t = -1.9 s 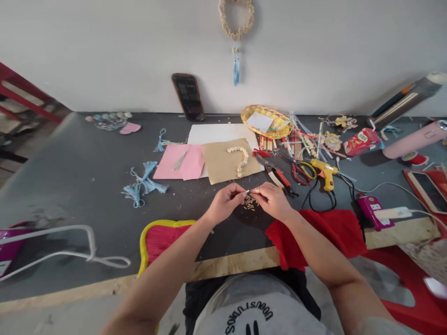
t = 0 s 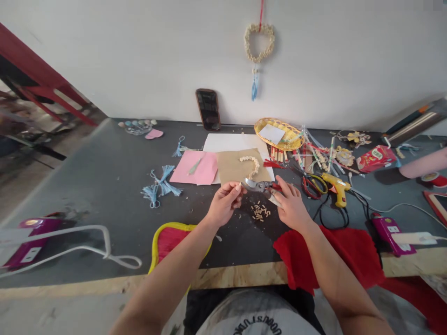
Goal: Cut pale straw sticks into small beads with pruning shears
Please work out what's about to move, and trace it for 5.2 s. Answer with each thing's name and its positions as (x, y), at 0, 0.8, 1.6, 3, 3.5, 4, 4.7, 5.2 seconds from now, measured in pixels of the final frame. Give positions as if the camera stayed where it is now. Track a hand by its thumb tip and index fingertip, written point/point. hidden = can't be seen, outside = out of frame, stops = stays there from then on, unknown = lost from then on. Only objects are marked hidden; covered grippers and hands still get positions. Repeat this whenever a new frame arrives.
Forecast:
pruning shears with red and black handles: (267, 187) (266, 188) (266, 196) (267, 196) (266, 197) (265, 195) (264, 200) (266, 195)
short pale straw piece: (240, 185) (241, 188) (243, 192) (243, 192) (243, 193) (242, 191) (242, 200) (244, 191)
left hand: (241, 188)/(240, 189) (246, 190)/(243, 195) (249, 194)/(246, 200) (249, 196)/(248, 203) (250, 199)/(247, 205) (250, 196)/(245, 202) (247, 202)/(245, 206) (249, 196)/(245, 202)

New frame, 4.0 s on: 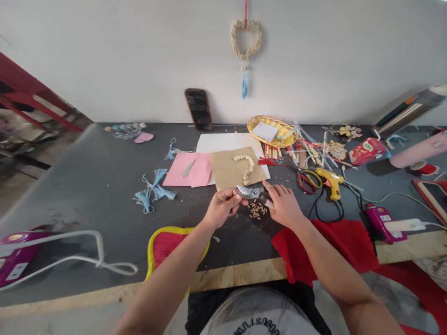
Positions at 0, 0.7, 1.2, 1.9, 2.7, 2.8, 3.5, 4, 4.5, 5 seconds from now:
short pale straw piece: (237, 191) (237, 200) (238, 191) (238, 193) (237, 199) (238, 194) (238, 192) (237, 193) (239, 199) (239, 190)

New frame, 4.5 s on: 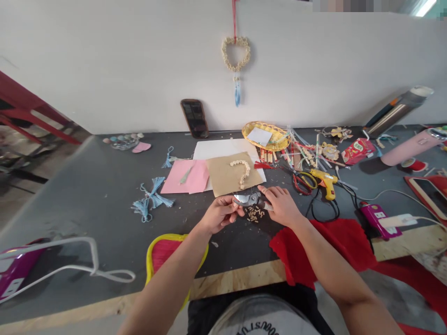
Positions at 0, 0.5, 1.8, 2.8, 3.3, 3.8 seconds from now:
pruning shears with red and black handles: (257, 199) (258, 195) (256, 200) (256, 198) (256, 201) (266, 190)
short pale straw piece: (235, 203) (236, 194) (234, 202) (233, 198) (233, 203) (222, 197)
left hand: (241, 205)/(239, 208) (241, 199)/(238, 202) (239, 204)/(238, 210) (238, 200)/(237, 206) (236, 206)/(237, 211) (224, 203)/(224, 209)
right hand: (267, 202)/(258, 187) (267, 201)/(260, 186) (265, 203)/(257, 190) (266, 202)/(258, 190) (266, 202)/(257, 191) (272, 194)/(267, 179)

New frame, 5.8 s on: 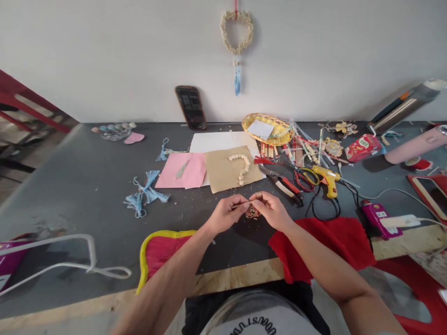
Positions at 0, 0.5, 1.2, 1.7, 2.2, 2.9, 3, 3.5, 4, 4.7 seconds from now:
short pale straw piece: (250, 202) (251, 202) (253, 203) (248, 197) (240, 192) (241, 192) (241, 192) (242, 191) (244, 194) (241, 192)
left hand: (250, 204)/(250, 210) (252, 205)/(252, 211) (252, 205)/(253, 216) (248, 200)/(250, 206) (241, 194)/(245, 197) (242, 196)/(244, 190) (242, 196)/(244, 189) (243, 195)/(242, 193) stops
right hand: (253, 201)/(252, 203) (254, 198)/(254, 204) (257, 194)/(255, 205) (262, 192)/(258, 198) (264, 192)/(259, 192) (264, 196)/(259, 196) (262, 198)/(257, 198) (258, 203)/(258, 204) (260, 196)/(260, 199) (257, 198)/(255, 201)

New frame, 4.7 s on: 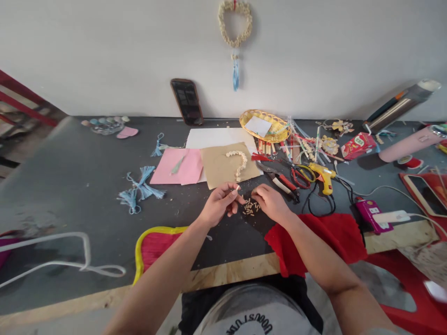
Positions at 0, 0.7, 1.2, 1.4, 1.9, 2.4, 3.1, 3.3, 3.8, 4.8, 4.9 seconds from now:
pruning shears with red and black handles: (277, 179) (277, 179) (277, 179) (277, 179) (277, 179) (277, 179) (277, 179) (277, 179) (277, 173) (259, 183) (257, 184)
short pale straw piece: (238, 188) (248, 201) (247, 201) (247, 201) (247, 200) (247, 201) (248, 199) (247, 198) (241, 192) (229, 181) (229, 182)
left hand: (240, 191)/(238, 190) (248, 201)/(246, 205) (248, 202)/(247, 207) (248, 202)/(247, 207) (249, 204)/(248, 204) (248, 203)/(246, 205) (248, 202)/(246, 205) (247, 201)/(245, 203) (241, 194)/(242, 198) (230, 184)/(230, 188) (230, 184)/(230, 187)
right hand: (254, 195)/(252, 197) (250, 202)/(250, 200) (249, 203)/(246, 202) (249, 203)/(244, 201) (251, 202)/(246, 201) (250, 202)/(247, 202) (254, 198)/(248, 198) (254, 198)/(248, 197) (276, 184)/(280, 182) (271, 195)/(262, 188) (270, 197)/(260, 189)

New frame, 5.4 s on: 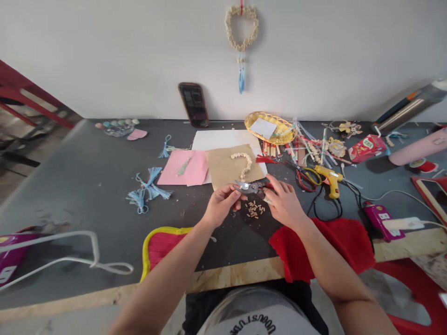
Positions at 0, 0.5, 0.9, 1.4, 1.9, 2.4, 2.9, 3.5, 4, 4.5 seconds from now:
pruning shears with red and black handles: (261, 188) (259, 189) (259, 192) (258, 193) (259, 191) (259, 191) (258, 193) (256, 196) stops
short pale straw piece: (236, 187) (234, 187) (235, 189) (234, 193) (235, 190) (236, 189) (234, 191) (233, 195) stops
left hand: (242, 191)/(241, 195) (242, 192)/(239, 198) (242, 194)/(240, 200) (242, 198)/(240, 202) (241, 195)/(240, 200) (243, 195)/(241, 199) (243, 198)/(239, 202) stops
right hand: (271, 200)/(263, 192) (270, 201)/(262, 190) (267, 201)/(261, 184) (267, 200)/(259, 183) (268, 197)/(260, 183) (267, 197)/(261, 181) (266, 199)/(259, 183) (267, 202)/(257, 186) (268, 201)/(259, 183) (266, 199)/(259, 187)

